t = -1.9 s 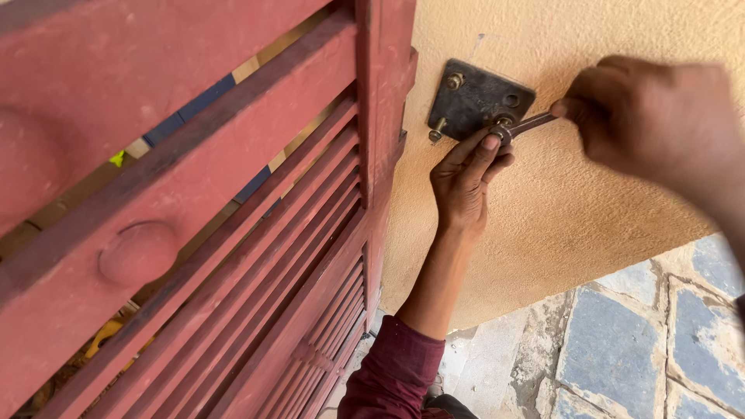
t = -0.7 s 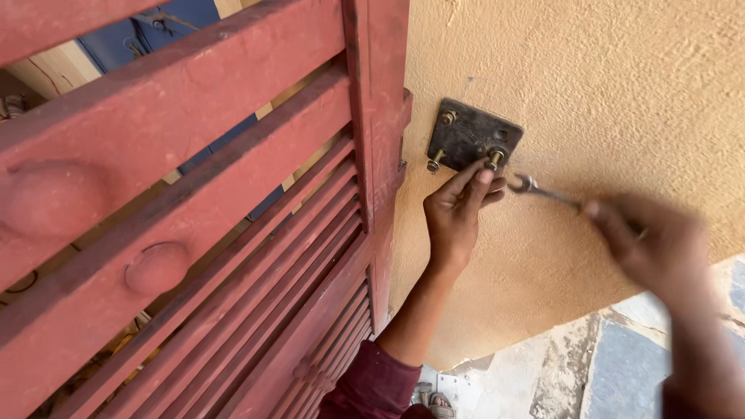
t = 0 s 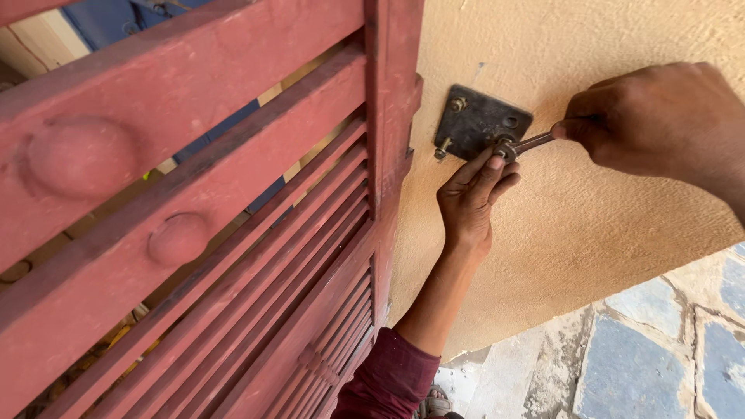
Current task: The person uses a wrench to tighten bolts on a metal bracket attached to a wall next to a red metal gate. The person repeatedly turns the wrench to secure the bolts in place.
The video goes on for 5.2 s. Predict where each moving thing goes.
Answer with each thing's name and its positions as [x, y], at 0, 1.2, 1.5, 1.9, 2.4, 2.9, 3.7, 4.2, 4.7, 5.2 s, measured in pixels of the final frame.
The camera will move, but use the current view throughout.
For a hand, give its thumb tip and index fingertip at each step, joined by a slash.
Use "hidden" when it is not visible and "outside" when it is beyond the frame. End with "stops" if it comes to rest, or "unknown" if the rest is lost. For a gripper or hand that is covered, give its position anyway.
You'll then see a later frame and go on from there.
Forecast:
steel wrench: [538, 141] [530, 221] [549, 151] [524, 137] [535, 164] [540, 159] [550, 152] [539, 147] [494, 194] [500, 225]
left hand: [498, 163]/[498, 148] [485, 176]/[486, 164] [494, 162]/[498, 148] [495, 163]/[495, 150] [490, 157]/[490, 146] [496, 161]/[493, 137] [497, 158]/[502, 146] [497, 154]/[499, 145] [510, 159]/[504, 144] [495, 194]/[494, 180]
right hand: [564, 136]/[582, 130] [556, 238]/[555, 232] [578, 148]/[591, 149] [546, 119]/[557, 117] [564, 169]/[575, 172] [439, 188]/[435, 186] [585, 149]/[599, 146] [565, 136]/[584, 144] [479, 198]/[474, 200] [507, 247]/[502, 233]

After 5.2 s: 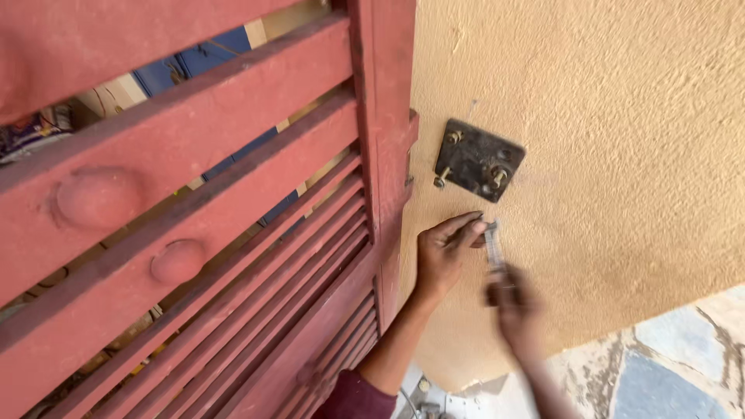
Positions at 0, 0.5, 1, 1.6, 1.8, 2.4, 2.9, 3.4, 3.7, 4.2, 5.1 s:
steel wrench: [494, 251] [538, 177] [526, 174] [540, 181] [545, 183] [560, 191] [534, 178] [513, 216] [530, 220] [563, 228] [544, 191]
left hand: [482, 221]/[482, 207] [500, 197]/[507, 186] [490, 190]/[494, 180] [490, 187]/[489, 169] [475, 198]/[477, 184] [501, 202]/[509, 188] [498, 189]/[505, 180] [498, 186]/[498, 176] [491, 186]/[495, 168] [502, 227]/[503, 208] [498, 192]/[500, 181]
right hand: [500, 274]/[496, 260] [555, 170]/[579, 166] [558, 171]/[582, 181] [442, 215]/[439, 212] [430, 228]/[428, 218] [600, 190]/[608, 189] [553, 174]/[575, 174] [517, 241]/[504, 242] [441, 208]/[438, 206] [598, 240]/[603, 246] [575, 199]/[585, 209]

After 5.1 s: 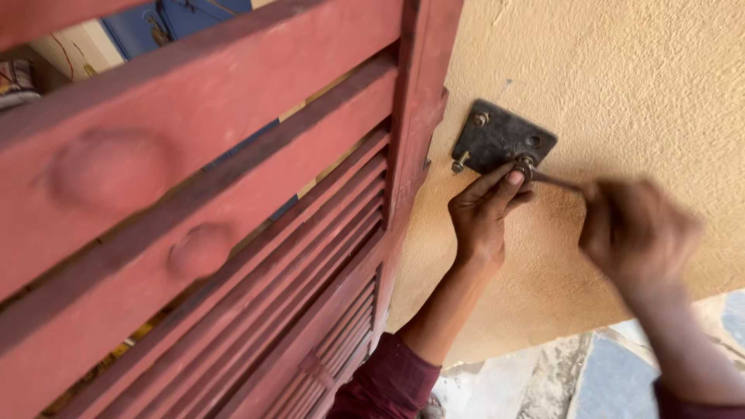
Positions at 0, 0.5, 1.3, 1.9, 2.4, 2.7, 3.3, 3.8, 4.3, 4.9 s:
steel wrench: [560, 184] [573, 187] [598, 192] [561, 172] [554, 202] [555, 220] [556, 256] [561, 172] [541, 228] [503, 261]
left hand: [515, 182]/[516, 171] [512, 182]/[500, 168] [541, 186]/[505, 145] [522, 189]/[518, 174] [510, 178]/[512, 167] [507, 194]/[507, 176] [501, 214]/[505, 198] [516, 189]/[517, 176] [527, 189]/[526, 177] [508, 226]/[507, 215]
right hand: [593, 195]/[600, 205] [439, 201]/[437, 195] [641, 208]/[654, 206] [595, 174]/[605, 168] [586, 207]/[586, 215] [452, 217]/[446, 212] [596, 272]/[595, 267] [595, 168]/[609, 163] [554, 252]/[545, 252] [505, 281]/[500, 266]

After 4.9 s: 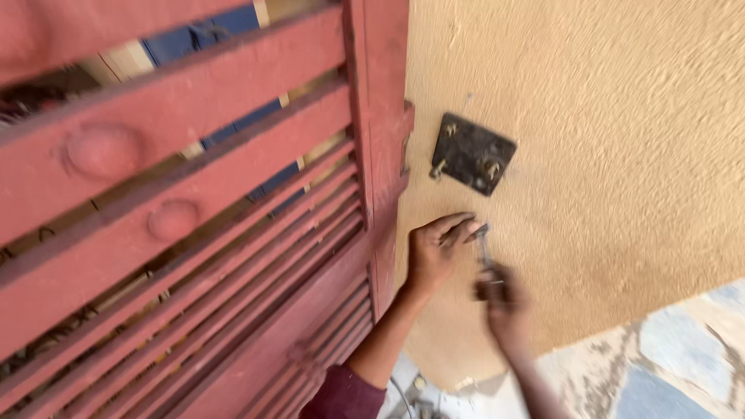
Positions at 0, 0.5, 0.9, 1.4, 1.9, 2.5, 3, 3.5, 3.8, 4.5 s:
steel wrench: [485, 254] [519, 167] [519, 170] [526, 198] [533, 222] [519, 167] [504, 196] [494, 241] [542, 188] [528, 168]
left hand: [475, 216]/[476, 206] [490, 186]/[498, 178] [479, 181]/[490, 176] [472, 188]/[468, 172] [490, 204]/[497, 196] [489, 178]/[500, 171] [489, 181]/[488, 173] [487, 217]/[488, 209] [494, 190]/[505, 181] [489, 177]/[502, 171]
right hand: [487, 272]/[484, 259] [545, 161]/[562, 162] [547, 171]/[564, 186] [424, 214]/[428, 210] [555, 237]/[556, 238] [536, 159]/[551, 162] [485, 227]/[478, 228] [489, 265]/[486, 251] [578, 202]/[590, 206] [562, 162]/[579, 176]

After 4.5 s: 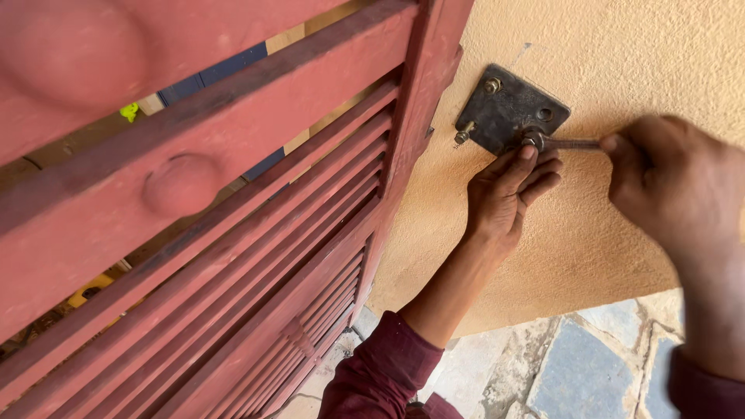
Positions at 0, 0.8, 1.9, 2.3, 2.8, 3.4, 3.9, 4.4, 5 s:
steel wrench: [575, 144] [495, 217] [552, 174] [569, 179] [590, 186] [579, 140] [520, 189] [495, 222] [579, 143]
left hand: [530, 151]/[540, 145] [517, 184]/[512, 170] [514, 147]/[518, 141] [516, 147]/[512, 129] [537, 184]/[545, 180] [534, 158]/[539, 150] [525, 159]/[519, 152] [501, 185]/[500, 177] [537, 159]/[548, 152]
right hand: [620, 142]/[632, 158] [486, 234]/[481, 223] [564, 192]/[562, 209] [442, 191]/[438, 188] [630, 204]/[626, 201] [611, 126]/[621, 131] [523, 207]/[513, 205] [500, 238]/[497, 227] [611, 131]/[624, 134]

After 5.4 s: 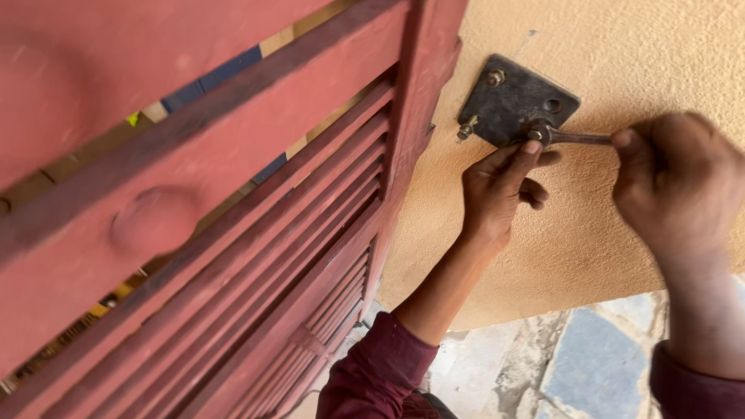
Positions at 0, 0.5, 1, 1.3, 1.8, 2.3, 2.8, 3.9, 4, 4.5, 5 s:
steel wrench: [582, 139] [583, 188] [583, 217] [584, 145] [596, 127] [593, 123] [558, 184] [591, 137] [586, 134] [587, 134] [559, 175]
left hand: [531, 148]/[541, 143] [529, 142]/[528, 122] [519, 176]/[521, 163] [515, 170]/[518, 160] [538, 140]/[544, 131] [534, 144]/[544, 139] [535, 140]/[537, 133] [528, 156]/[535, 143] [532, 156]/[536, 144] [538, 149]/[546, 143] [533, 142]/[531, 141]
right hand: [632, 149]/[641, 168] [460, 178]/[457, 174] [575, 203]/[570, 210] [639, 128]/[633, 135] [636, 113]/[643, 110] [622, 101]/[641, 104] [571, 208]/[562, 209] [631, 139]/[646, 145] [620, 131]/[638, 130] [617, 129]/[632, 137] [589, 196]/[585, 196]

